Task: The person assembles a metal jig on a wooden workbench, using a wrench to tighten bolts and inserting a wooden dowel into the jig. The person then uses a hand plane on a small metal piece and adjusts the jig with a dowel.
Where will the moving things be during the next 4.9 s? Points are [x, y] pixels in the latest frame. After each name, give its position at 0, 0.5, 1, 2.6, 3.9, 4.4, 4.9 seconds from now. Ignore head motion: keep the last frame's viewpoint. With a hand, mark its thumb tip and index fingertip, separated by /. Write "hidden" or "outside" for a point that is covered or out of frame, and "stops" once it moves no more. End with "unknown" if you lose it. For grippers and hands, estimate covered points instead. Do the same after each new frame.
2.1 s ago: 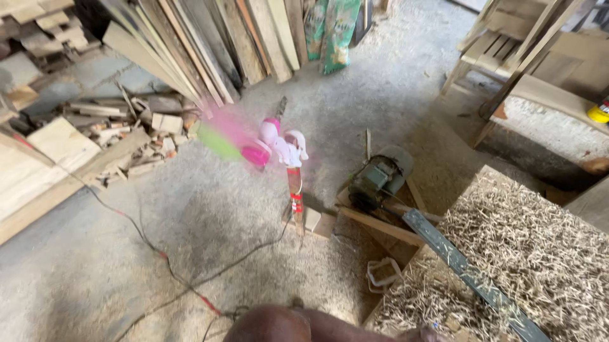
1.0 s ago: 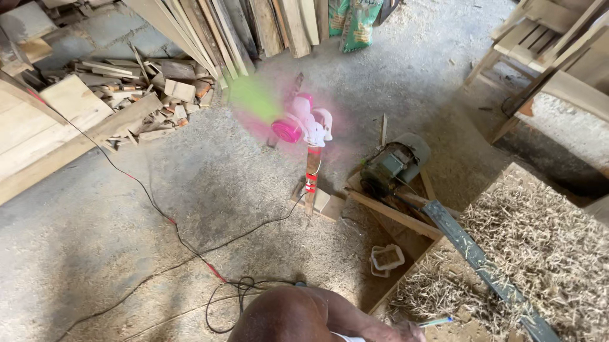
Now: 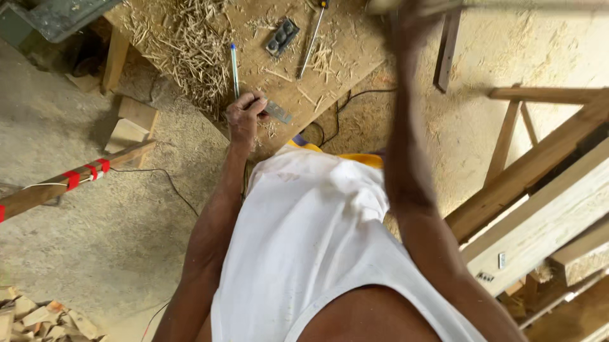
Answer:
long metal file with cream handle: [447, 6] outside outside outside [347, 102] [348, 118] [342, 136]
dark metal planer blade jig with three bolts: [282, 37] [282, 37] [282, 37] [282, 37] [287, 27] [324, 51] [333, 77]
left hand: [268, 87]/[269, 81] [264, 97]/[263, 90] [267, 88]/[267, 83] [265, 83]/[265, 77] [284, 38]/[271, 20] [320, 59]/[320, 52] [332, 78]/[333, 61]
right hand: outside outside outside outside [345, 123]/[345, 112] [348, 129]/[342, 122] [344, 142]/[343, 138]

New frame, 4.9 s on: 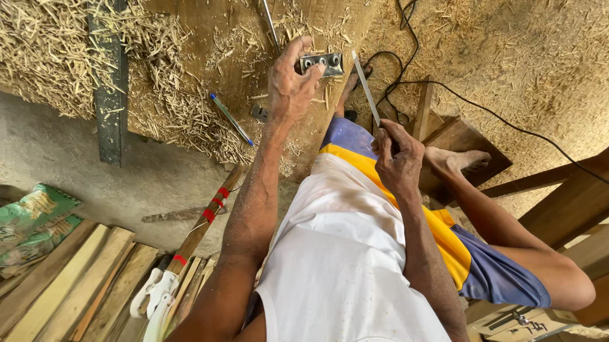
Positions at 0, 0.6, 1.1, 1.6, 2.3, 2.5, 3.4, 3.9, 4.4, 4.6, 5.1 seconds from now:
long metal file with cream handle: [377, 122] [380, 111] [383, 85] [379, 76] [372, 78] [370, 84] [369, 87] [370, 89] [366, 88] stops
dark metal planer blade jig with three bolts: [321, 65] [325, 35] [334, 20] [335, 18] [332, 24] [332, 26] [331, 29] [331, 32] [332, 36] stops
left hand: [326, 58]/[316, 33] [325, 16]/[328, 0] [348, 4]/outside [349, 1]/outside outside/[335, 1] [344, 2]/[333, 5] [343, 10]/[332, 9] [338, 9]/[331, 4] [336, 11]/[327, 14] stops
right hand: [383, 129]/[381, 122] [385, 122]/[383, 106] [390, 97]/[385, 75] [391, 89]/[381, 72] [386, 94]/[374, 76] [384, 95]/[373, 77] [379, 102]/[373, 85] [380, 102]/[373, 83] [375, 103]/[369, 84] stops

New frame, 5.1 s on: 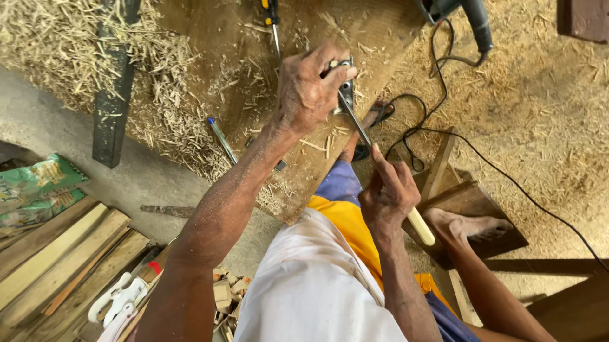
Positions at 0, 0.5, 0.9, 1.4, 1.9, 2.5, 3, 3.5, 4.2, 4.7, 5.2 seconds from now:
long metal file with cream handle: [371, 149] [372, 147] [371, 152] [373, 153] [369, 148] [368, 146] [370, 157] [368, 148] [370, 149] [398, 147] [401, 133]
left hand: [352, 65]/[343, 62] [351, 68]/[341, 68] [351, 65]/[341, 65] [348, 62]/[338, 59] [345, 61]/[338, 60] [345, 66]/[333, 68] [343, 66]/[333, 65] [342, 67]/[330, 64] [343, 67]/[334, 66] [344, 104]/[315, 80] [352, 112]/[340, 108]
right hand: [380, 164]/[375, 145] [381, 168]/[375, 148] [380, 169]/[376, 150] [381, 163]/[376, 144] [380, 165]/[374, 146] [375, 162]/[371, 146] [378, 168]/[374, 150] [377, 165]/[372, 147] [379, 168]/[372, 148] [402, 158]/[402, 142] [408, 135]/[398, 117]

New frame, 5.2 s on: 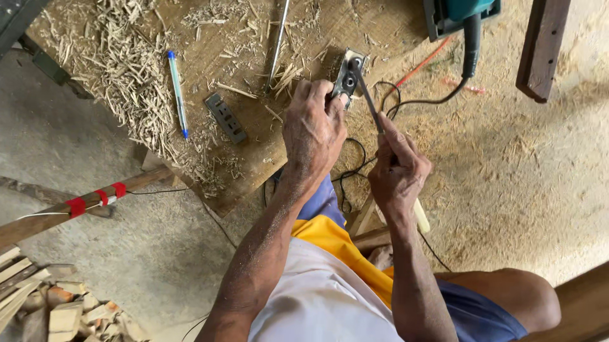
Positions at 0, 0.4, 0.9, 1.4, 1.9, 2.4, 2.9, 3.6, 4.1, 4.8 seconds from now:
dark metal planer blade jig with three bolts: [347, 80] [348, 77] [345, 79] [344, 79] [341, 79] [336, 74] [341, 79] [336, 82] stops
left hand: [342, 98]/[331, 91] [351, 94]/[336, 91] [344, 94]/[333, 98] [345, 97]/[338, 103] [339, 88]/[336, 102] [336, 86]/[333, 98] [339, 87]/[336, 101] [336, 92]/[332, 103] stops
right hand: [387, 136]/[384, 114] [387, 134]/[381, 113] [387, 132]/[381, 114] [390, 141]/[383, 123] [387, 139]/[379, 122] [388, 141]/[379, 125] [382, 139]/[375, 118] [383, 143]/[376, 125] stops

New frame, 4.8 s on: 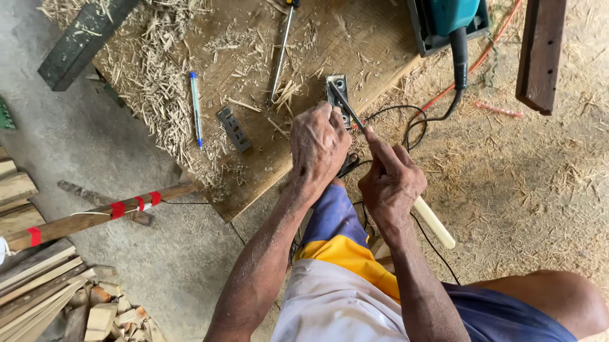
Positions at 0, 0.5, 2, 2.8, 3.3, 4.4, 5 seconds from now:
long metal file with cream handle: [370, 139] [371, 152] [367, 153] [366, 140] [366, 153] [388, 170] [369, 168]
dark metal planer blade jig with three bolts: [338, 101] [335, 100] [335, 104] [333, 105] [334, 104] [327, 110] [327, 114]
left hand: [336, 108]/[333, 123] [333, 106]/[331, 118] [332, 114]/[331, 126] [332, 114]/[329, 124] [332, 113]/[327, 126] [320, 120]/[317, 113] [327, 124]/[321, 127]
right hand: [379, 155]/[368, 140] [378, 157]/[370, 140] [374, 155]/[365, 138] [376, 160]/[364, 145] [374, 161]/[362, 143] [388, 177]/[388, 162] [373, 178]/[368, 159]

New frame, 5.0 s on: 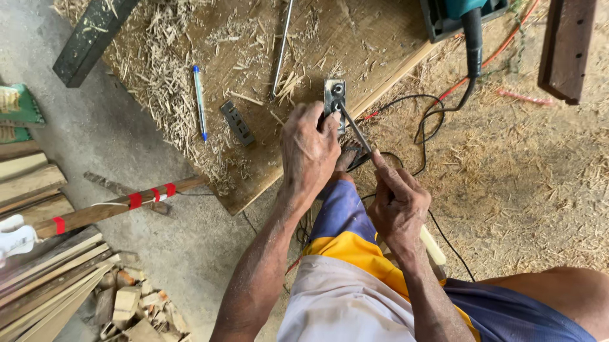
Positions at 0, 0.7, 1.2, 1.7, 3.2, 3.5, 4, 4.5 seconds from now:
long metal file with cream handle: [377, 161] [368, 148] [366, 143] [360, 142] [362, 137] [393, 147] [386, 160] [390, 155]
dark metal planer blade jig with three bolts: [334, 105] [327, 99] [324, 96] [325, 98] [326, 100] [331, 102] [332, 109] [334, 102]
left hand: [334, 115]/[328, 119] [318, 102]/[318, 117] [320, 103]/[321, 112] [319, 106]/[320, 112] [321, 106]/[313, 98] [326, 114]/[318, 103] [325, 118]/[322, 103] [329, 103]/[327, 103]
right hand: [381, 172]/[375, 152] [381, 166]/[369, 144] [376, 162]/[363, 140] [372, 154]/[360, 133] [371, 151]/[359, 131] [399, 155]/[392, 129] [390, 168]/[388, 146] [395, 163]/[390, 143]

